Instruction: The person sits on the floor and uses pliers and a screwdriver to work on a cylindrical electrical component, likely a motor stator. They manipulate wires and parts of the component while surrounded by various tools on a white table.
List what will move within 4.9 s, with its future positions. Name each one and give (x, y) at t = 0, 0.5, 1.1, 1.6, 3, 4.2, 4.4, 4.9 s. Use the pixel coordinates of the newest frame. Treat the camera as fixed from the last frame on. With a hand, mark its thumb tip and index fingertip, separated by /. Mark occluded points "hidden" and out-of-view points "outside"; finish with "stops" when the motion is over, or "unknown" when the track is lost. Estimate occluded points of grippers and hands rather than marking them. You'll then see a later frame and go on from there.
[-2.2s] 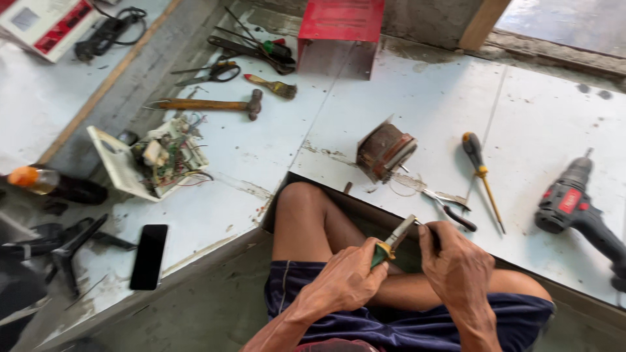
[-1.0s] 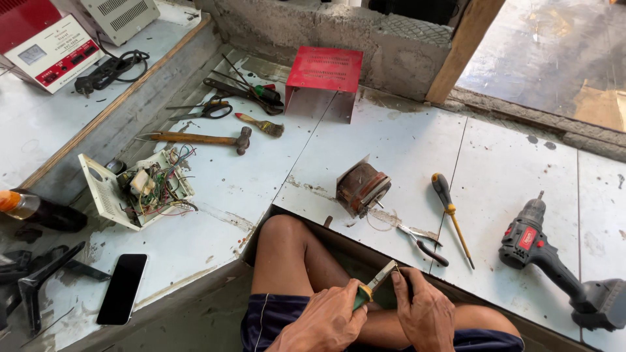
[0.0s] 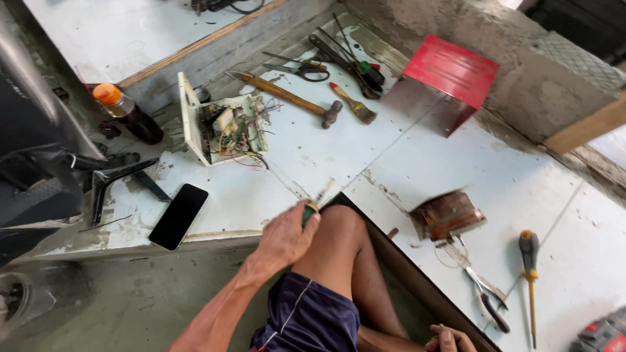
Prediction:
green and yellow combination pliers: (312, 208) (277, 188) (266, 193) (269, 192) (325, 231) stops
rusty cylindrical motor: (447, 216) (447, 216) (447, 216) (447, 216) (457, 221) (432, 209) (429, 208) (421, 201)
thin metal band strip: hidden hidden hidden hidden hidden (478, 253) (478, 251) (470, 234)
left hand: (317, 215)/(312, 205) (283, 203)/(278, 176) (274, 198)/(266, 187) (275, 204)/(269, 181) (486, 253)/(483, 243) (470, 199)/(462, 186) (441, 179)/(429, 185) (429, 168)/(416, 178)
right hand: (447, 328)/(433, 327) (309, 214)/(306, 212) (229, 142)/(225, 144) (278, 179)/(276, 169) outside (491, 272)/(505, 252) (484, 250)/(487, 242) (486, 238)/(479, 239)

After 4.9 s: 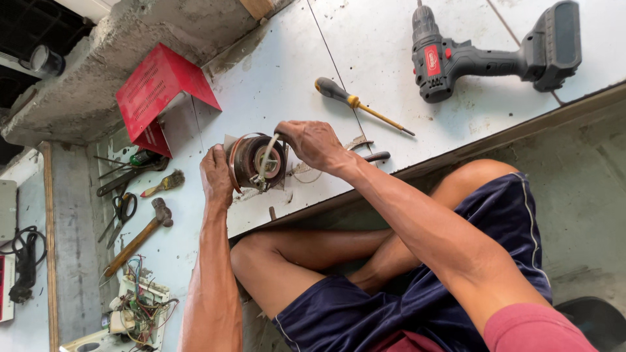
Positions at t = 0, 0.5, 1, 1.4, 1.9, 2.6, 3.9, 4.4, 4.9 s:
green and yellow combination pliers: (200, 299) (200, 299) (200, 299) (200, 299) (200, 299) (200, 299) (182, 304) (252, 287) (309, 238)
thin metal band strip: (267, 154) (251, 149) (242, 148) (246, 155) (271, 163) (276, 170) (250, 168) stops
left hand: (219, 149)/(230, 161) (217, 147)/(228, 161) (208, 151)/(219, 159) (217, 150)/(227, 160) (227, 146)/(238, 153) (250, 196)/(255, 196) (212, 301)/(190, 295) (286, 279)/(267, 267) (263, 219)/(255, 204)
right hand: (283, 136)/(284, 141) (278, 134)/(272, 133) (281, 132)/(258, 121) (262, 141)/(256, 133) (277, 152)/(276, 142) (285, 150)/(282, 147) (338, 241)/(324, 228) (283, 293)/(283, 266) (316, 250)/(317, 225)

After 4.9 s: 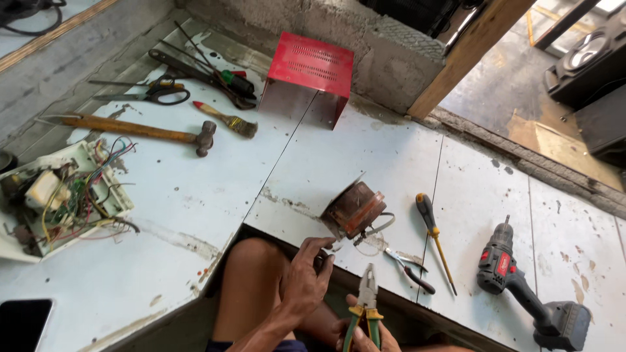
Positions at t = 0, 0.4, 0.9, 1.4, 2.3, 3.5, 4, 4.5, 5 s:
green and yellow combination pliers: (365, 313) (342, 282) (346, 286) (348, 290) (350, 286) (372, 309) (408, 251) (403, 241) (409, 248)
thin metal band strip: (384, 223) (384, 223) (384, 223) (384, 223) (384, 223) (388, 231) (381, 218) (367, 209) (356, 204)
left hand: (331, 258)/(336, 240) (334, 242)/(340, 232) (337, 242)/(341, 237) (338, 239)/(341, 237) (338, 243)/(342, 237) (346, 242)/(340, 236) (342, 238)/(340, 233) (334, 236)/(332, 232) (330, 241)/(320, 232)
right hand: (355, 326)/(352, 299) (346, 289)/(325, 286) (352, 288)/(331, 281) (355, 290)/(333, 284) (355, 283)/(328, 280) (367, 324)/(364, 316) (401, 260)/(412, 238) (398, 247)/(410, 229) (417, 221)/(417, 205)

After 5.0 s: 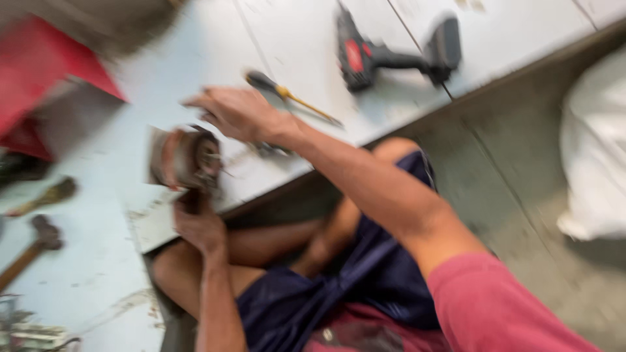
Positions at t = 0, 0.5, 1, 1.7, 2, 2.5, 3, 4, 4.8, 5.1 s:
rusty cylindrical motor: (184, 159) (180, 158) (189, 158) (176, 154) (178, 154) (173, 151) (171, 153) (179, 158) stops
thin metal band strip: (159, 156) hidden hidden (145, 150) (145, 150) (140, 154) (140, 159) (148, 162) (148, 160) (148, 156)
green lighter: hidden (498, 343) (498, 343) (486, 328) (491, 333) (394, 307) (400, 266) (346, 111) (356, 113) (356, 113)
left hand: (205, 191)/(190, 194) (196, 187)/(189, 195) (195, 191)/(189, 179) (199, 186)/(195, 185) (200, 189)/(195, 189) (195, 187)/(191, 187) (193, 188)/(188, 186) (191, 192)/(185, 188) (192, 187)/(192, 189) (195, 188)/(193, 193)
right hand: (202, 118)/(188, 103) (459, 218)/(457, 220) (404, 318)/(435, 274) (485, 335)/(488, 318) (488, 330)/(490, 318) (389, 302)/(392, 291) (400, 272)/(398, 253) (347, 105)/(343, 94) (176, 111)/(163, 112) (176, 121)/(165, 122)

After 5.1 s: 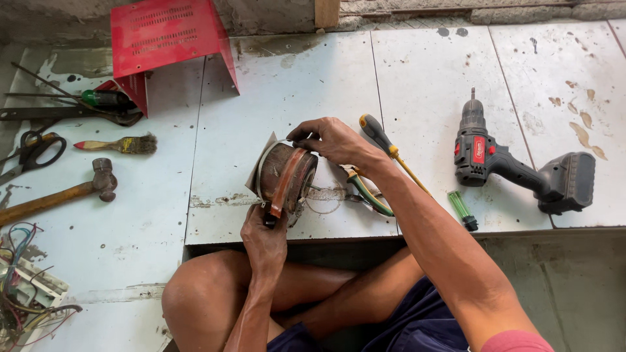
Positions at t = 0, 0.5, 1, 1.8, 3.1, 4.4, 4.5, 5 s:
thin metal band strip: (262, 164) (264, 166) (269, 167) (274, 164) (284, 169) (280, 170) (284, 172) (285, 178)
left hand: (280, 210)/(276, 213) (276, 209)/(277, 213) (269, 212)/(264, 204) (275, 209)/(258, 207) (268, 204)/(258, 176) (263, 198)/(247, 182) (264, 199)/(253, 183) (269, 196)/(258, 182)
right hand: (300, 144)/(289, 139) (298, 141)/(292, 138) (299, 138)/(291, 135) (297, 138)/(287, 135) (359, 158)/(353, 141) (500, 251)/(498, 243) (448, 225)/(448, 210) (301, 165)/(299, 161)

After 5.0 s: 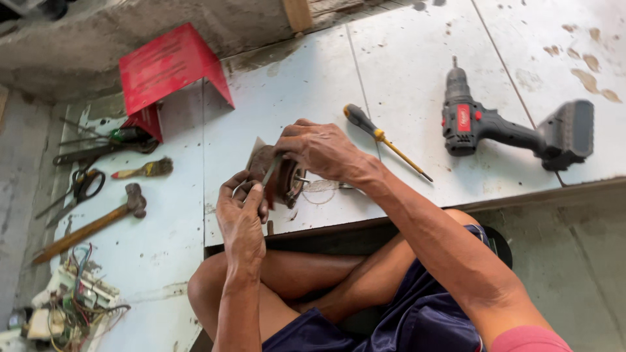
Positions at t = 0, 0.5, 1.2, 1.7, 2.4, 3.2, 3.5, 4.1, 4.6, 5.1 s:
thin metal band strip: (271, 170) (276, 141) (300, 119) (290, 135) (291, 129) (265, 122) (306, 103) (345, 273) (332, 308) (338, 303)
left hand: (259, 188)/(248, 177) (276, 216)/(271, 201) (298, 215)/(289, 207) (291, 214)/(280, 200) (269, 214)/(264, 209) (266, 212)/(263, 203) (253, 216)/(251, 207) (234, 266)/(267, 252) (265, 234)/(292, 239) (238, 245)/(268, 234)
right hand: (282, 156)/(281, 153) (283, 131)/(275, 128) (300, 102)/(295, 99) (291, 124)/(281, 114) (290, 111)/(286, 101) (274, 78)/(254, 64) (348, 38)/outside (386, 224)/(381, 191) (384, 316)/(369, 293) (380, 324)/(363, 307)

